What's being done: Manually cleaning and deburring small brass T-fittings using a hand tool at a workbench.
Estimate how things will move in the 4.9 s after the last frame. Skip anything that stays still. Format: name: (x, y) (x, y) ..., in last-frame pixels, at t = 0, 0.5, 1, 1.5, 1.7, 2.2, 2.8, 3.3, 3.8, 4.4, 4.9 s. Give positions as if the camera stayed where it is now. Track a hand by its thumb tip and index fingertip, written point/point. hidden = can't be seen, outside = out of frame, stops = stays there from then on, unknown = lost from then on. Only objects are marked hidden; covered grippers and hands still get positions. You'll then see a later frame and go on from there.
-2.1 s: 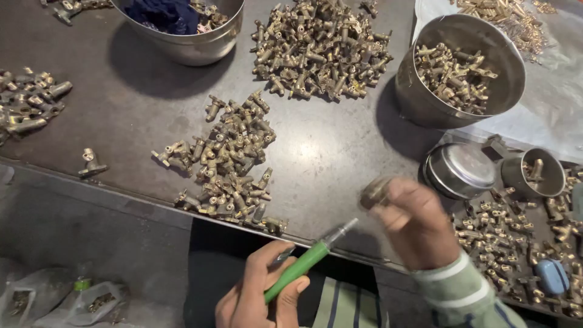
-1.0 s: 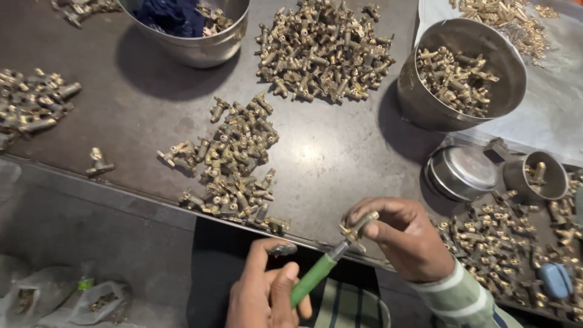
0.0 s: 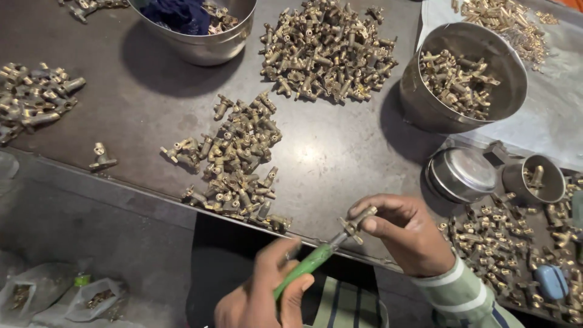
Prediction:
green-handled hand tool: (310, 263) (308, 258) (295, 260) (210, 261) (218, 269) (228, 265) (285, 261) (291, 276) (275, 275) (280, 284) (281, 278)
brass T-fitting: (356, 224) (393, 182) hidden hidden hidden hidden hidden hidden hidden hidden hidden
brass T-fitting: (278, 222) (278, 222) (278, 222) (285, 224) (291, 219) hidden hidden (331, 219) (325, 232) (317, 248) (319, 245)
small tapered brass pin: hidden hidden hidden hidden hidden hidden (322, 226) (329, 246) (314, 231) hidden hidden
left hand: (307, 272)/(290, 240) (306, 261)/(278, 223) (289, 268)/(266, 234) (206, 278)/(172, 254) (215, 282)/(186, 254) (227, 273)/(196, 246) (275, 275)/(263, 243) (286, 287)/(275, 249) (269, 279)/(248, 248) (276, 294)/(264, 255) (273, 289)/(263, 261)
right hand: (367, 225)/(357, 214) (414, 179)/(401, 173) (517, 131)/(552, 89) (302, 232)/(288, 217) (303, 227)/(295, 216) (274, 198)/(264, 186) (330, 231)/(327, 219) (339, 247)/(331, 236) (346, 227)/(332, 216) (329, 254)/(318, 235) (331, 249)/(321, 227)

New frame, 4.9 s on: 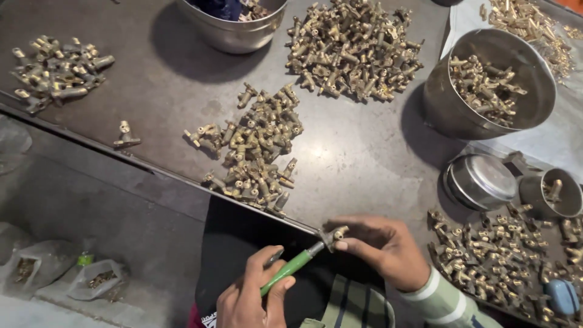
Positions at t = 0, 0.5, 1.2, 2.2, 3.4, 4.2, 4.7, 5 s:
green-handled hand tool: (291, 267) (296, 268) (396, 277) (399, 287) (330, 240) (313, 255) (333, 261) (324, 258)
brass T-fitting: (332, 237) (335, 234) hidden hidden (374, 210) (370, 215) (375, 212) (395, 192)
small tapered brass pin: hidden hidden (357, 209) (352, 230) hidden hidden hidden (376, 211)
left hand: (283, 277)/(274, 249) (294, 276)/(278, 248) (328, 282)/(312, 223) (325, 279)/(343, 232) (302, 259)/(306, 251) (300, 260)/(284, 240) (312, 269)/(311, 252) (317, 264)/(303, 240)
right hand: (344, 242)/(334, 220) (340, 243)/(329, 227) (390, 251)/(376, 232) (383, 266)/(365, 242) (396, 198)/(371, 185) (382, 218)/(371, 206) (390, 209)/(378, 199) (407, 193)/(394, 185)

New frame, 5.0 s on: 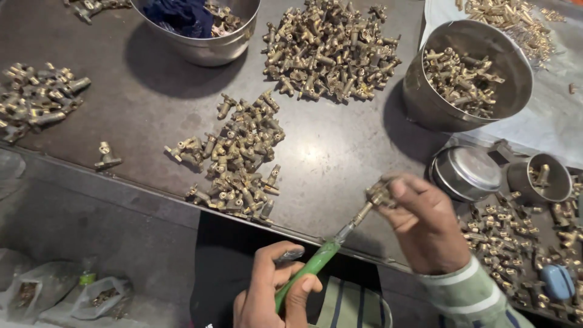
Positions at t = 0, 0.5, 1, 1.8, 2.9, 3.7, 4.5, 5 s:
green-handled hand tool: (314, 265) (304, 254) (313, 253) (304, 269) (297, 257) (255, 273) (295, 249) (272, 261)
brass T-fitting: (380, 193) (349, 219) (354, 218) (388, 199) (443, 140) hidden hidden hidden
brass T-fitting: (273, 175) (273, 175) (273, 175) (273, 175) (273, 175) (276, 175) (336, 201) (319, 212)
left hand: (307, 272)/(293, 248) (288, 272)/(289, 261) (303, 273)/(291, 250) (295, 276)/(272, 248) (291, 260)/(268, 227) (247, 283)/(225, 262) (291, 258)/(274, 228) (268, 275)/(251, 252)
right hand: (392, 194)/(379, 186) (371, 208)/(352, 209) (372, 210)/(358, 202) (414, 195)/(401, 181) (459, 147)/(449, 134) (287, 179)/(276, 167) (351, 207)/(344, 192) (337, 215)/(329, 203)

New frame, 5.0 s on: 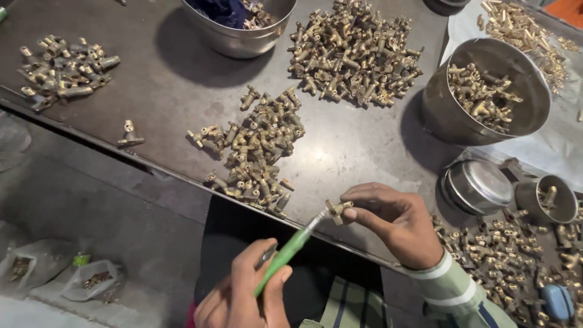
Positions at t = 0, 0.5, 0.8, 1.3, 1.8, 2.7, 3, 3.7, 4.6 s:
green-handled hand tool: (285, 254) (289, 260) (257, 267) (310, 271) (275, 265) (397, 283) (403, 290) (403, 287) (335, 234)
brass T-fitting: (338, 210) (325, 220) (290, 233) (336, 233) (312, 231) hidden hidden hidden (391, 199)
small tapered brass pin: hidden hidden hidden hidden hidden (351, 217) (353, 228) (356, 231) (382, 205)
left hand: (281, 268)/(265, 243) (280, 274)/(266, 232) (257, 273)/(241, 252) (299, 280)/(285, 252) (276, 271)/(255, 248) (324, 279)/(309, 221) (330, 267)/(343, 216) (315, 260)/(349, 216) (309, 248)/(312, 235)
right hand: (351, 216)/(344, 204) (339, 226)/(332, 210) (365, 206)/(360, 206) (338, 224)/(320, 212) (347, 212)/(337, 204) (386, 253)/(369, 231) (388, 262)/(367, 238) (392, 257)/(366, 242) (410, 189)/(388, 185)

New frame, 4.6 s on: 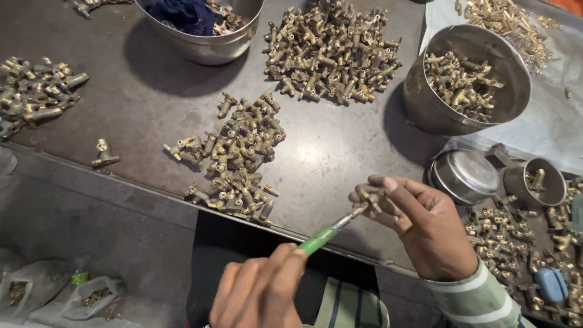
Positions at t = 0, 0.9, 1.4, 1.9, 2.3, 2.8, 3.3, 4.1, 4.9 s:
green-handled hand tool: (314, 243) (296, 255) (315, 259) (307, 262) (302, 252) (295, 258) (281, 273) (300, 258) (234, 275)
brass T-fitting: (373, 200) (355, 214) (359, 210) (363, 209) (345, 221) (466, 107) hidden hidden hidden
small tapered brass pin: (271, 190) (271, 190) (271, 190) (271, 190) (271, 190) (271, 190) (271, 190) (348, 220) (263, 222)
left hand: (288, 260)/(291, 245) (287, 262)/(276, 238) (298, 264)/(291, 248) (304, 266)/(292, 239) (286, 264)/(283, 256) (282, 262)/(265, 229) (265, 286)/(249, 254) (293, 276)/(286, 236) (221, 291)/(200, 270)
right hand: (392, 187)/(371, 184) (369, 213)/(357, 205) (374, 208)/(363, 200) (384, 198)/(370, 189) (363, 213)/(349, 209) (517, 116)/(510, 103) (305, 192)/(302, 184) (356, 227)/(347, 213) (280, 222)/(270, 212)

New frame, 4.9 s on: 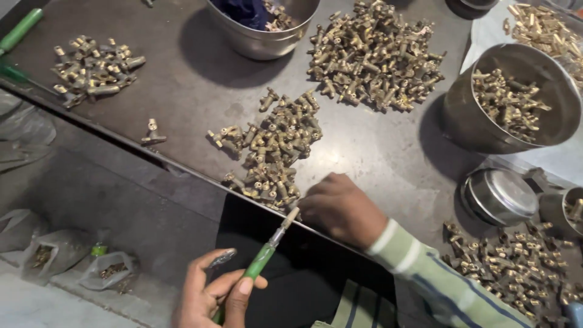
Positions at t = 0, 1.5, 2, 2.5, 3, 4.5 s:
green-handled hand tool: (257, 265) (322, 272) (341, 270) (412, 300) (420, 298) (332, 255)
brass T-fitting: (299, 206) (359, 238) hidden hidden hidden (392, 219)
small tapered brass pin: (291, 217) hidden (374, 219) (370, 231) (376, 231) hidden
left hand: (244, 279)/(225, 256) (310, 277)/(301, 254) (333, 277)/(316, 231) (333, 275)/(343, 224) (333, 268)/(364, 223) (312, 259)/(303, 233)
right hand: (307, 219)/(299, 208) (356, 243)/(343, 226) (363, 263)/(339, 242) (399, 270)/(381, 243) (403, 272)/(382, 248) (408, 218)/(393, 201)

